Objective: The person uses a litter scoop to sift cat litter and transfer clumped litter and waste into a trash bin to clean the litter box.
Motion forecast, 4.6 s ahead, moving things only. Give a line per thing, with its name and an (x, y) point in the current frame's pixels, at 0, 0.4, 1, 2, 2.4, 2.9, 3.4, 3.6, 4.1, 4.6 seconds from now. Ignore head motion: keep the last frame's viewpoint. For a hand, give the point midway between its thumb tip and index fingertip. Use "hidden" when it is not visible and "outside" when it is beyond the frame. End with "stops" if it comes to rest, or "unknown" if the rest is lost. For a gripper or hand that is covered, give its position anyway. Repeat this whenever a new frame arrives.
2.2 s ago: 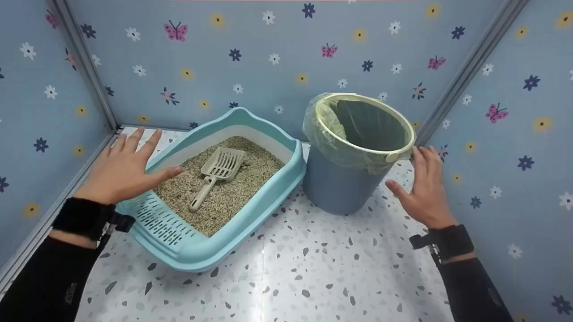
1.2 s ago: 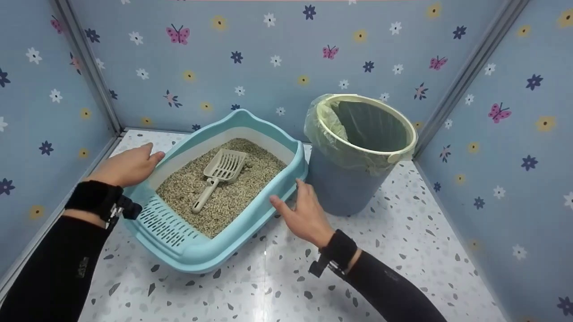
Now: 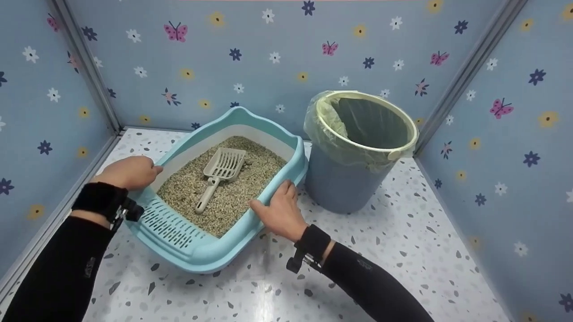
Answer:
light blue litter box: (218, 189) (224, 190) (229, 189) (246, 191) (251, 193) stops
left hand: (150, 170) (158, 177) (162, 180) (179, 200) (184, 202) (188, 192) (197, 175) (197, 174) (194, 174) (196, 170)
right hand: (266, 185) (278, 178) (280, 182) (298, 178) (301, 177) (301, 177) (299, 181) (300, 181) (294, 192) (249, 204)

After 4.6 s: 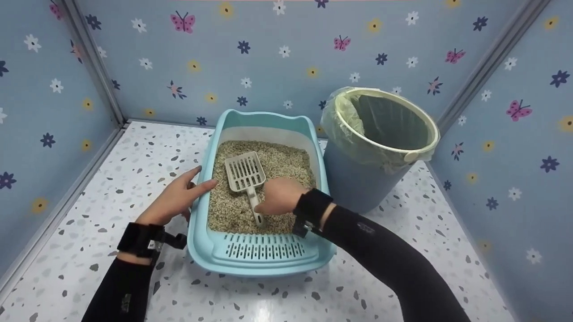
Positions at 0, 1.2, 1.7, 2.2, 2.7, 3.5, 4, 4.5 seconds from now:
beige slotted litter scoop: (246, 177) (253, 171) (285, 193) (289, 217) (276, 215) (273, 213) (263, 204) (254, 197)
right hand: (259, 204) (270, 180) (305, 181) (302, 196) (291, 201) (291, 210) unknown

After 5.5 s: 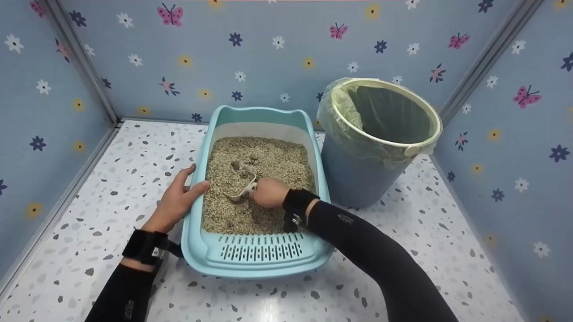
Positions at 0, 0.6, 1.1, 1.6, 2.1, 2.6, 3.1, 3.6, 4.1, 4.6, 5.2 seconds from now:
beige slotted litter scoop: (243, 190) (240, 186) (240, 182) (235, 174) (236, 164) (243, 154) (257, 151) (272, 159) (277, 164) (290, 163) (280, 162)
right hand: (251, 193) (252, 189) (252, 188) (249, 185) (248, 178) (251, 170) (272, 168) (291, 176) (297, 178) (312, 177) (305, 177)

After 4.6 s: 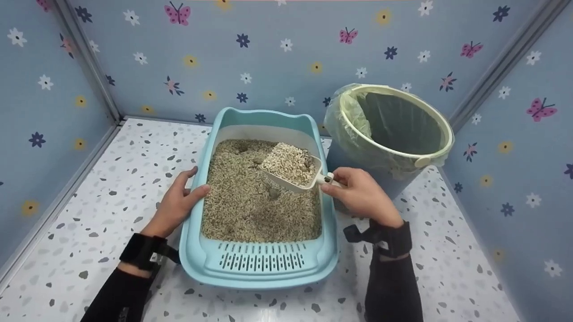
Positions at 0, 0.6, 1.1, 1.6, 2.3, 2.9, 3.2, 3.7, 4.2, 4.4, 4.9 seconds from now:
beige slotted litter scoop: (295, 170) (284, 168) (294, 172) (283, 179) (286, 176) (293, 183) (291, 183) (282, 183) (285, 185) (284, 191) (277, 192)
gray-brown litter clump: hidden hidden hidden (293, 170) (295, 169) (295, 175) (295, 176) (286, 183) (274, 178) (278, 187) (270, 186)
right hand: (317, 185) (310, 185) (314, 188) (309, 192) (310, 191) (312, 193) (313, 194) (309, 197) (311, 198) (311, 201) (308, 202)

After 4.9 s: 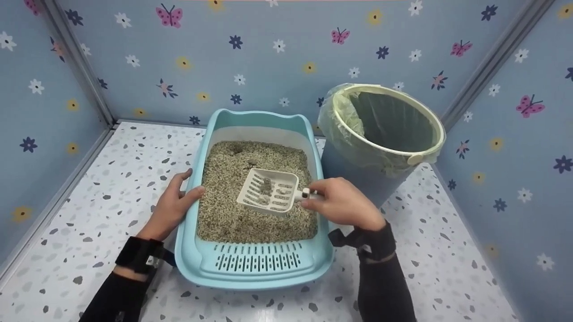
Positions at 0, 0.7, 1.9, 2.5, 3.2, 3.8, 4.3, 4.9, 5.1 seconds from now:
beige slotted litter scoop: (273, 192) (281, 189) (347, 112) (388, 106) (384, 114) (389, 111) (389, 107) (392, 97) (384, 96)
gray-brown litter clump: (266, 186) (275, 183) (339, 107) (384, 102) (375, 125) hidden hidden hidden hidden
right hand: (304, 201) (306, 199) (373, 135) (399, 120) (406, 120) (419, 119) (414, 116) (407, 115) (398, 115)

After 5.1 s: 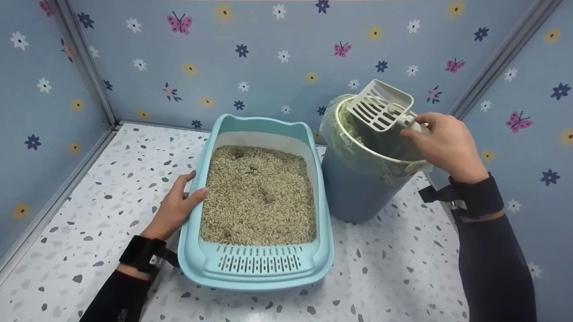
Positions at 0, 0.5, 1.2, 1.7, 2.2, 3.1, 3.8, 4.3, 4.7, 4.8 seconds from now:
beige slotted litter scoop: (384, 107) (313, 163) (292, 209) (290, 220) (278, 215) (264, 201) (253, 190) (250, 181) hidden hidden
right hand: (397, 125) (338, 173) (316, 198) (304, 203) (298, 209) (279, 203) (268, 194) (257, 189) unknown

